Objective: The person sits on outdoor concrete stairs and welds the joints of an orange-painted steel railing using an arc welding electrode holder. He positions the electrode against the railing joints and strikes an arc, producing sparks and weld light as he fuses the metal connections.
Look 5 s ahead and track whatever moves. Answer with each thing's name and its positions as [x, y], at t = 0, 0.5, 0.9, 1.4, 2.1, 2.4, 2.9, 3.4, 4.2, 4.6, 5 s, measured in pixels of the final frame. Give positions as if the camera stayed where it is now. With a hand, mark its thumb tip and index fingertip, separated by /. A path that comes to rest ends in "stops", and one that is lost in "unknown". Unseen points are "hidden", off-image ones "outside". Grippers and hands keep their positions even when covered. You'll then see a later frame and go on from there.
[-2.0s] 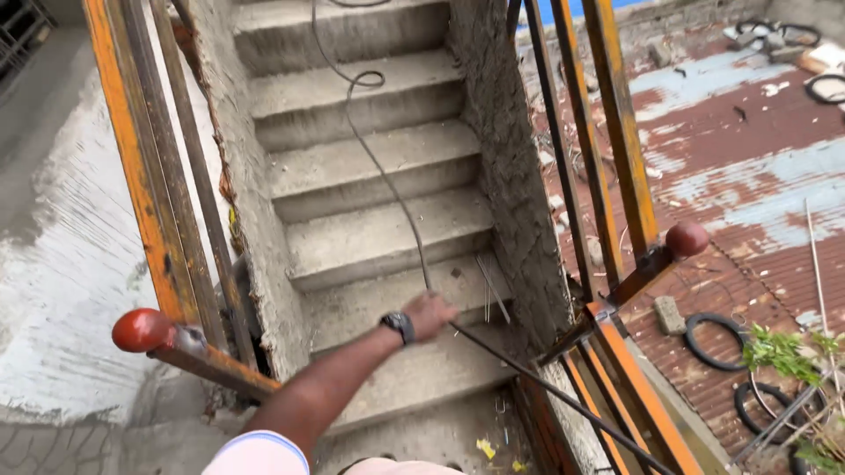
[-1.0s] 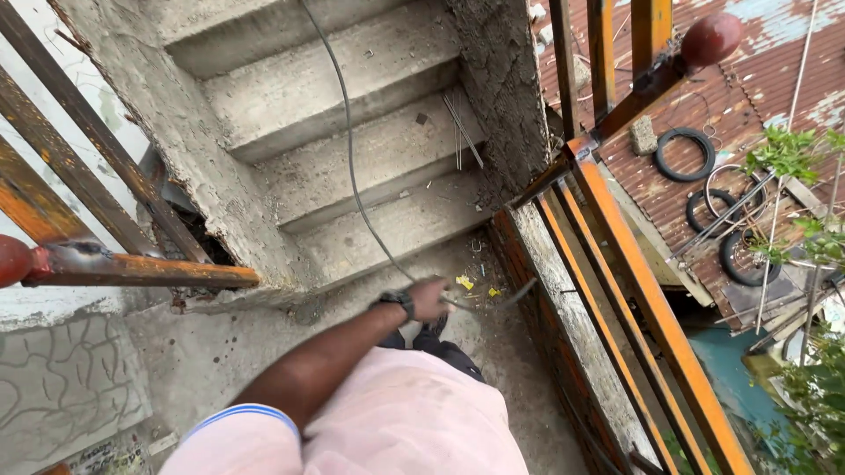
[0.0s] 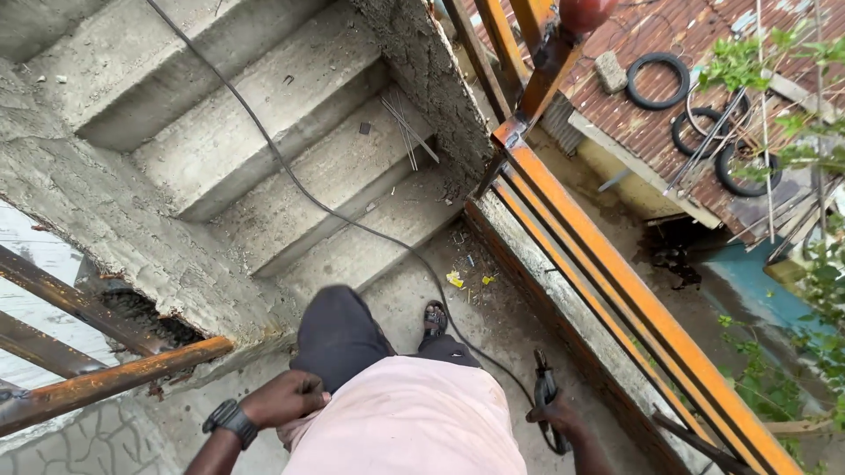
black electrode holder: [547, 400] [512, 349] [433, 302] [421, 240] [395, 248] [399, 248] [397, 243] [390, 247] [382, 272] [382, 284] [382, 296]
thin welding rod: [409, 129] [409, 129] [409, 129] [409, 129] [409, 129] [393, 113] [407, 136] [409, 162] [433, 199] [455, 224] [453, 245]
left hand: [330, 392]/[311, 407] [272, 191]/[271, 186] [365, 108]/[362, 108] [392, 106]/[388, 117] [397, 118]/[396, 120] [390, 94]/[390, 100] [412, 154]/[419, 160] [410, 194]/[413, 198] [416, 204]/[427, 193] [439, 207]/[438, 197] [368, 105]/[378, 105]
right hand: [528, 412]/[548, 397] [497, 380]/[532, 353] [421, 309]/[456, 298] [399, 233]/[413, 249] [374, 244]/[397, 264] [377, 244]/[400, 265] [381, 241]/[398, 244] [377, 246]/[391, 248] [383, 277]/[394, 267] [383, 287]/[391, 282] [389, 299]/[392, 294]

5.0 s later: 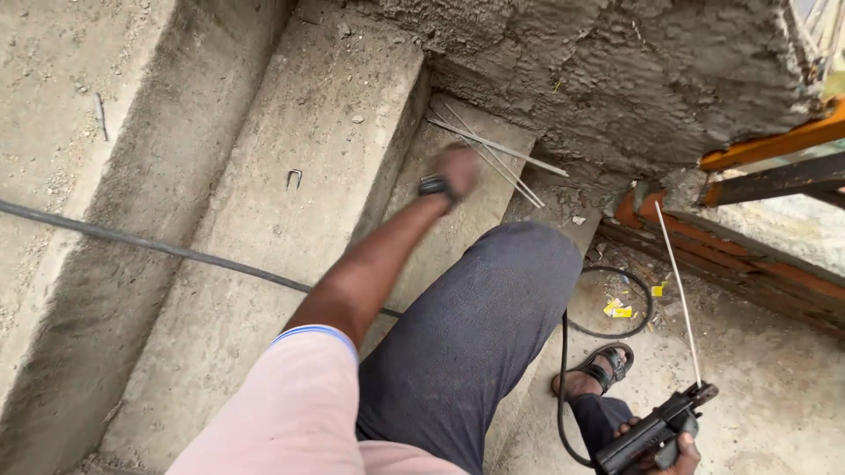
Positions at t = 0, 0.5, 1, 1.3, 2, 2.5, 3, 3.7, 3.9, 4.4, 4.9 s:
black electrode holder: [656, 429] [643, 421] [649, 410] [643, 399] [660, 411] [641, 416] [654, 415] [653, 405] stops
thin welding rod: [680, 290] [654, 290] [653, 285] [639, 275] [670, 296] [698, 304] [720, 307] [724, 307] [729, 297] [727, 300] [723, 289]
small square metal plate: [434, 185] [431, 182] [371, 199] [359, 196] [515, 153] [720, 230] [835, 231] outside outside outside outside
left hand: [470, 167]/[483, 159] [418, 180]/[423, 175] [372, 197]/[367, 203] [348, 191]/[343, 196] [486, 156]/[491, 137] [657, 199]/[691, 190] [756, 222]/[777, 187] outside outside outside outside
right hand: [689, 437]/[658, 413] [671, 423]/[635, 410] [671, 408]/[628, 406] [667, 398]/[622, 398] [673, 411]/[634, 407] [680, 416]/[647, 406] [693, 414]/[656, 405] [692, 404]/[658, 391] [691, 404]/[657, 387] [692, 404]/[654, 383] [688, 402]/[654, 379]

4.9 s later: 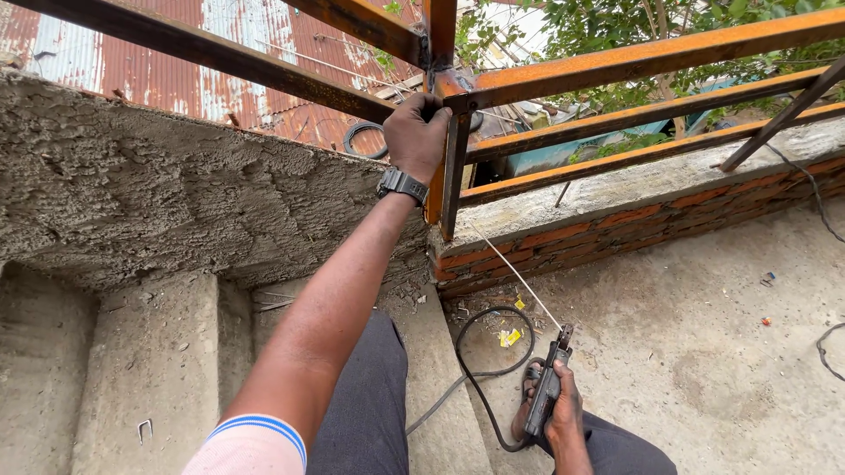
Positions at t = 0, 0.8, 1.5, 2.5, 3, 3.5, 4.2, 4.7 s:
small square metal plate: [456, 103] [453, 99] [455, 98] [452, 100] [410, 165] [420, 123] [460, 97] [460, 96]
left hand: [446, 107]/[441, 104] [440, 104]/[435, 107] [439, 103]/[429, 104] [447, 105]/[441, 111] [403, 162]/[399, 161] [434, 129]/[427, 103] [448, 97]/[446, 95] [453, 97]/[444, 92]

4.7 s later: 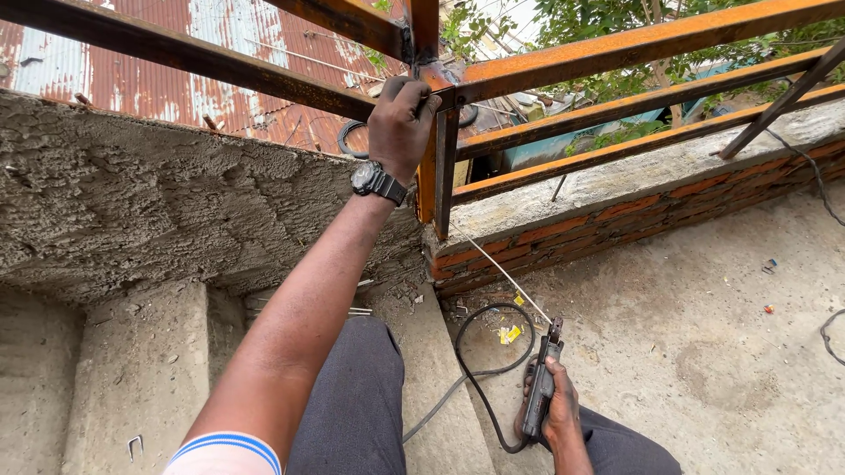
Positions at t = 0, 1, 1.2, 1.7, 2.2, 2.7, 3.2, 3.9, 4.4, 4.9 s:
black electrode holder: [543, 380] [544, 377] [543, 376] [541, 376] [541, 373] [551, 373] [576, 356] [574, 357] [562, 355] [514, 344]
black welding cable: [453, 385] [453, 385] [453, 385] [453, 385] [453, 385] [453, 385] [463, 360] [447, 381] [440, 377] [431, 386]
thin welding rod: [502, 270] [501, 265] [502, 262] [501, 263] [503, 260] [527, 262] [619, 262] [604, 253] [620, 195] [552, 180]
small square metal plate: [444, 98] [442, 94] [442, 93] [440, 94] [440, 91] [433, 91] [439, 81] [429, 86] [447, 86] [445, 88]
right hand: [551, 360]/[536, 366] [553, 358]/[537, 365] [552, 357]/[537, 363] [550, 354]/[535, 363] [551, 352]/[535, 361] [561, 353]/[540, 356] [583, 342]/[571, 348] [568, 345]/[571, 343] [515, 350]/[543, 341] [454, 333]/[496, 324]

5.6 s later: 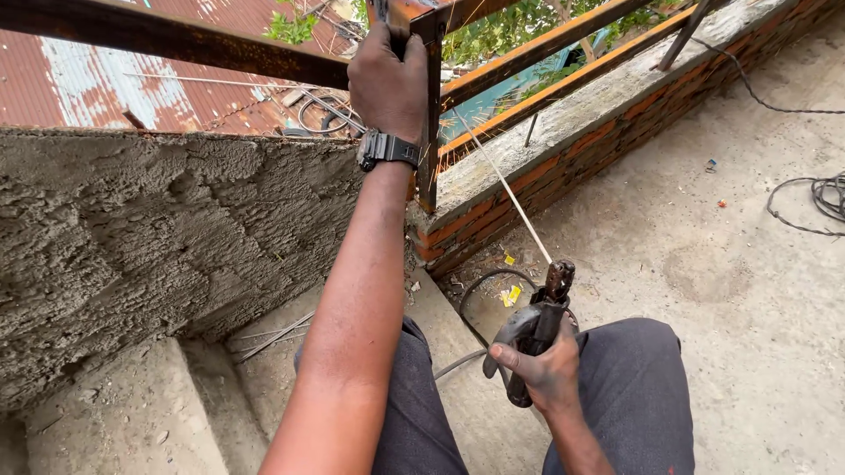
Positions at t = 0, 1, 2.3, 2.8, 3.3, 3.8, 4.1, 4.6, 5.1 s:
black electrode holder: [539, 332] [529, 322] [558, 311] [573, 314] [566, 315] [558, 324] stops
thin welding rod: [503, 185] [506, 215] [509, 141] [527, 121] [515, 135] [507, 154] [503, 156] stops
right hand: [494, 346]/[522, 324] [468, 355]/[527, 316] [485, 351]/[548, 303] [491, 352]/[548, 298] [491, 354]/[550, 298] [488, 361]/[543, 313] stops

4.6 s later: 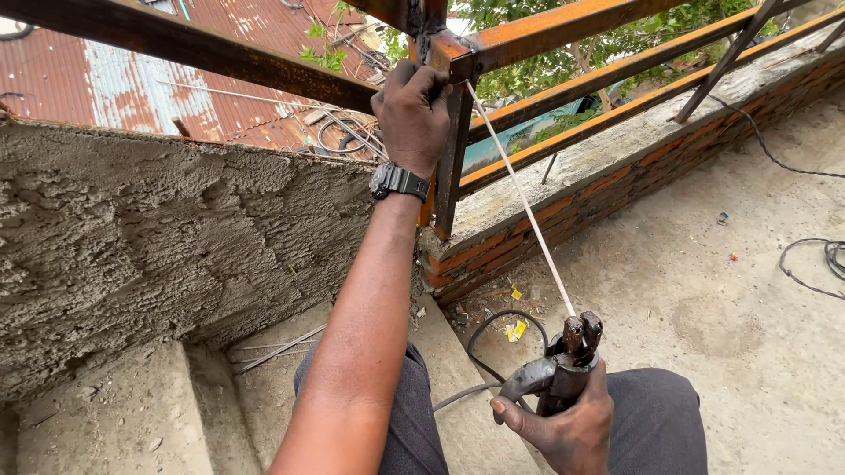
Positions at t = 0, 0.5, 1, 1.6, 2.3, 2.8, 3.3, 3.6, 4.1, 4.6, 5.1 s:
black electrode holder: [569, 367] [568, 364] [573, 353] [589, 358] [576, 357] [575, 356] [586, 359] [583, 359] [605, 361] [612, 381] [608, 366]
thin welding rod: [523, 197] [521, 196] [534, 184] [551, 193] [529, 193] [531, 198] [554, 190] [548, 192] [568, 167] [551, 167] [529, 173]
left hand: [443, 85]/[442, 84] [446, 87]/[442, 87] [445, 89]/[444, 84] [450, 86]/[445, 85] [448, 82]/[444, 84] [443, 88]/[447, 82] [448, 84]/[445, 83] [445, 84]/[442, 83] [464, 116]/[447, 91] [551, 395]/[604, 348] [567, 394]/[609, 351]
right hand: [495, 397]/[552, 352] [496, 399]/[554, 353] [621, 356]/[567, 326] [526, 382]/[579, 344] [510, 388]/[569, 346] [509, 389]/[565, 344] [524, 384]/[567, 348] [520, 386]/[565, 348] [536, 393]/[583, 348] [545, 421]/[607, 351] [543, 418]/[616, 334]

